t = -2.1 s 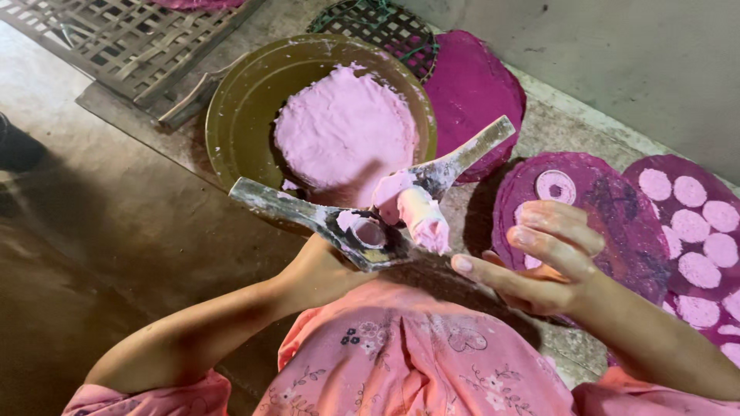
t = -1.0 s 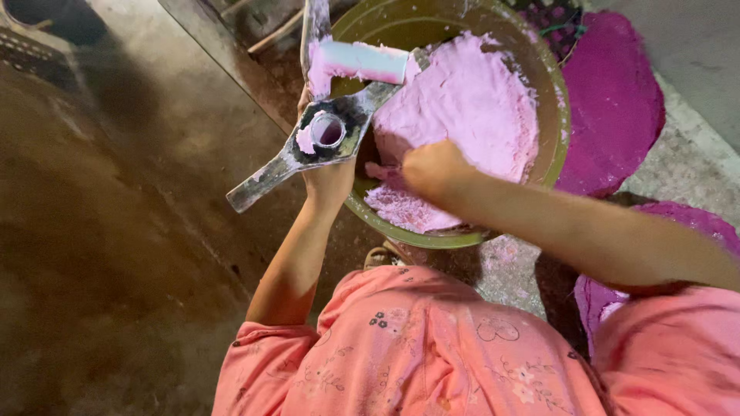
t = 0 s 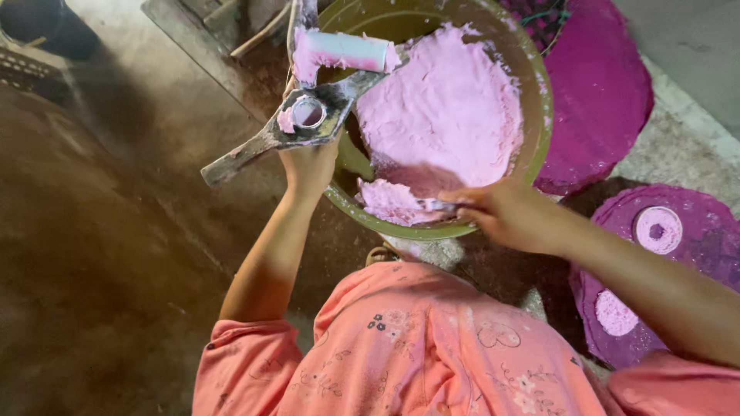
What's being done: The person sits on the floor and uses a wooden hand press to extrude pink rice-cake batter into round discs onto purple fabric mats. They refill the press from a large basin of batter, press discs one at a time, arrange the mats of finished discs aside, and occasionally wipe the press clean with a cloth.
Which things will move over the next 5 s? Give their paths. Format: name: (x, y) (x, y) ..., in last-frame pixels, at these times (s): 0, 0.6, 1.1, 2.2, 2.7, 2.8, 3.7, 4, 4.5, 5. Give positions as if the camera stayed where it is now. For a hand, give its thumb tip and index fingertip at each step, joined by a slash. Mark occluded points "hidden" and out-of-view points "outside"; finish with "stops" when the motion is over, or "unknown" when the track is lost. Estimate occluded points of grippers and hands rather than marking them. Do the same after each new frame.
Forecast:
wooden hand press with brass barrel: (310, 106) (411, 158) (388, 110) (403, 149) (404, 145) (376, 119) (375, 92) (397, 121) (415, 92) (383, 80)
narrow batter spatula: (430, 206) (449, 183) (450, 176) (471, 177) (467, 164) (475, 136) (548, 135) (537, 104) (487, 128) (441, 128)
left hand: (341, 115)/(311, 80) (433, 177)/(439, 149) (411, 129)/(391, 82) (425, 171)/(418, 149) (412, 160)/(406, 109) (402, 129)/(387, 83) (386, 130)/(389, 110) (404, 174)/(415, 147) (440, 145)/(440, 135) (408, 134)/(401, 117)
right hand: (465, 215)/(442, 199) (474, 193)/(466, 175) (466, 203)/(455, 164) (529, 197)/(524, 183) (502, 184)/(490, 167) (535, 174)/(524, 152) (538, 162)/(533, 129) (544, 134)/(539, 92) (482, 151)/(488, 112) (449, 150)/(447, 118)

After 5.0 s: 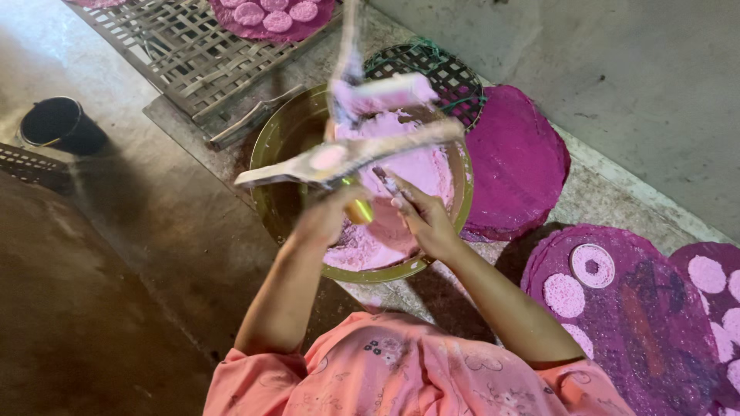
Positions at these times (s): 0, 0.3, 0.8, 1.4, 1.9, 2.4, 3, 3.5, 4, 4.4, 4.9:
wooden hand press with brass barrel: (335, 150) (284, 153) (440, 270) (546, 321) (639, 314) (627, 270) (618, 264) (720, 343) outside outside outside
narrow batter spatula: (391, 187) (362, 224) (355, 226) (346, 229) stops
white ring mold: (592, 266) (592, 266) (592, 266) (592, 266) (592, 266) (592, 266) (592, 266) (569, 262) (557, 257) (615, 268) (615, 268)
round purple mesh mat with printed marks: (622, 321) (622, 321) (622, 321) (622, 321) (622, 321) (622, 321) (622, 321) (622, 321) (622, 321) (622, 321) (588, 312)
left hand: (360, 193)/(353, 179) (316, 191)/(314, 174) (438, 297)/(436, 273) (536, 352)/(553, 328) (623, 201)/(664, 205) (598, 173)/(616, 179) (571, 210)/(569, 226) (542, 277)/(551, 220) (548, 280)/(567, 217) (623, 250)/(622, 209) (497, 241)/(498, 220)
right hand: (401, 206)/(398, 179) (384, 208)/(375, 173) (558, 285)/(553, 225) (613, 379)/(591, 310) (696, 370)/(629, 364) (670, 313)/(618, 336) (650, 313)/(611, 309) (724, 411)/(670, 354) outside outside outside

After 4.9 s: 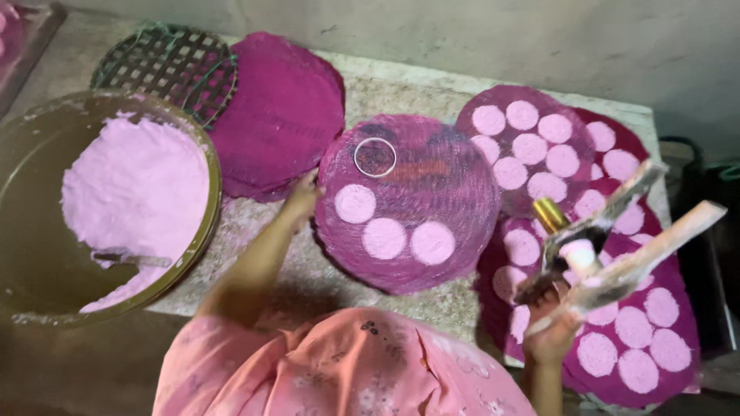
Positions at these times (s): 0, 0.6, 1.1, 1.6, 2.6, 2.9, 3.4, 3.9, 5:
wooden hand press with brass barrel: (584, 261) (522, 227) (427, 216) (371, 181) (350, 180) (369, 180) (358, 173) (459, 196) (478, 220)
white ring mold: (375, 157) (345, 193) (339, 204) (339, 204) (339, 204) (339, 204) (339, 204) (344, 205) (344, 208)
round purple mesh mat with printed marks: (407, 203) (387, 194) (385, 187) stops
left hand: (329, 181)/(326, 162) (342, 226)/(344, 207) (341, 188)/(334, 157) (285, 124)/(298, 123) (272, 122)/(285, 131) (297, 127)/(307, 134) (285, 102)/(302, 113) (337, 238)/(355, 226) (338, 198)/(337, 194)
right hand: (579, 319)/(555, 272) (522, 291)/(484, 243) (462, 254)/(429, 247) (418, 192)/(427, 229) (376, 197)/(389, 222) (391, 193)/(411, 222) (381, 185)/(393, 189) (471, 248)/(442, 236) (488, 267)/(450, 243)

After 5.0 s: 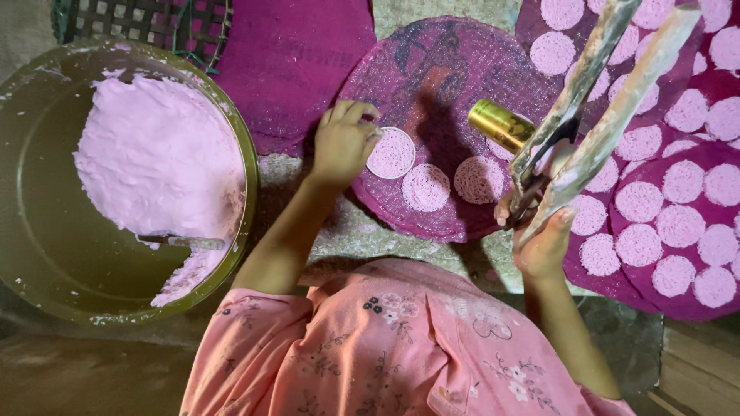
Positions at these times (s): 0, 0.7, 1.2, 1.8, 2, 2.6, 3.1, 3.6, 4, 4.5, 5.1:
wooden hand press with brass barrel: (561, 156) (569, 160) (563, 159) (566, 143) (563, 144) (437, 91) (405, 86) (392, 72) (447, 47) (423, 297) (189, 284)
white ring mold: (390, 153) (387, 153) (389, 156) (394, 97) (395, 101) stops
left hand: (378, 139)/(376, 135) (372, 163)/(383, 118) (388, 188)/(382, 121) (397, 129)/(379, 59) (385, 101)/(383, 58) (316, 10)/(357, 28) (294, 34)/(327, 56) (275, 8)/(313, 34) outside/(391, 3) (430, 317)/(458, 289) (181, 297)/(205, 261)
right hand: (576, 215)/(520, 184) (583, 217)/(533, 180) (581, 217)/(528, 184) (580, 202)/(523, 177) (573, 204)/(521, 181) (488, 91)/(490, 143) (443, 84)/(470, 125) (429, 77)/(443, 93) (505, 55)/(511, 70) (508, 310)/(482, 194) (396, 244)/(402, 223)

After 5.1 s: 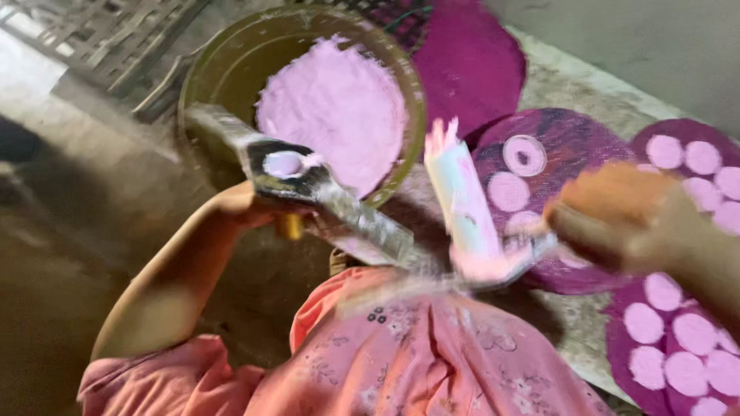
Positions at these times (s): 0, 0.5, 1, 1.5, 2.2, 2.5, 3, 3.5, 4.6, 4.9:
wooden hand press with brass barrel: (335, 202) (220, 129) (231, 143) (231, 142) (296, 153) (284, 139) (260, 127) (265, 128) (260, 119) (254, 101)
narrow batter spatula: (299, 173) (290, 170) (341, 182) (323, 200) (293, 139) (283, 116) (294, 96) (287, 102) (298, 106) (296, 117)
left hand: (304, 215)/(330, 198) (253, 142)/(243, 126) (262, 135)/(238, 113) (259, 139)/(229, 110) (321, 169)/(313, 128) (295, 146)/(287, 110) (287, 132)/(284, 116) (285, 133)/(286, 116) (278, 126)/(266, 100) (272, 105)/(255, 68)
right hand: (543, 238)/(558, 223) (333, 183)/(332, 167) (406, 189)/(380, 172) (366, 237)/(352, 216) (339, 161)/(334, 148) (369, 140)/(357, 128) (400, 110)/(378, 99) (392, 120)/(378, 106) (381, 137)/(362, 122) (336, 152)/(318, 116)

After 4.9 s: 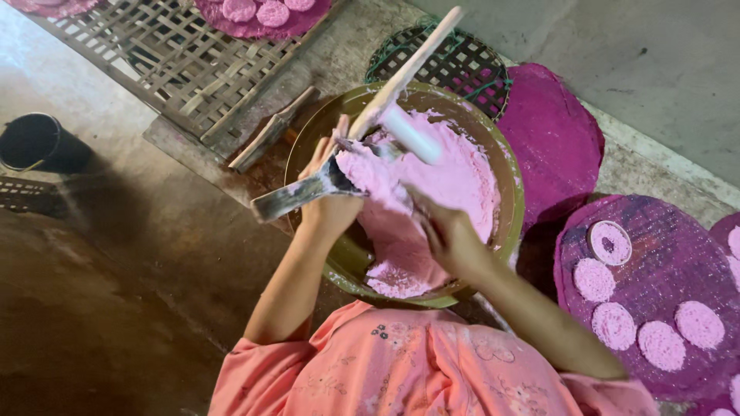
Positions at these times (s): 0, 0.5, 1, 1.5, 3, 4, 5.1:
wooden hand press with brass barrel: (347, 168) (357, 161) (402, 198) (522, 323) (647, 244) (735, 303) (737, 345)
narrow batter spatula: (393, 191) (405, 200) (407, 229) (409, 258) stops
white ring mold: (609, 243) (609, 243) (609, 243) (609, 243) (609, 243) (612, 240) (585, 241)
left hand: (362, 171)/(354, 138) (359, 163)/(335, 110) (413, 241)/(420, 218) (509, 345)/(522, 318) (607, 142)/(632, 146) (560, 248)/(589, 218) (559, 261)/(561, 206)
right hand: (419, 222)/(407, 186) (421, 217)/(409, 188) (502, 208)/(507, 139) outside/(608, 361) (696, 282)/(639, 294) outside/(700, 307) (738, 413)/(684, 347)

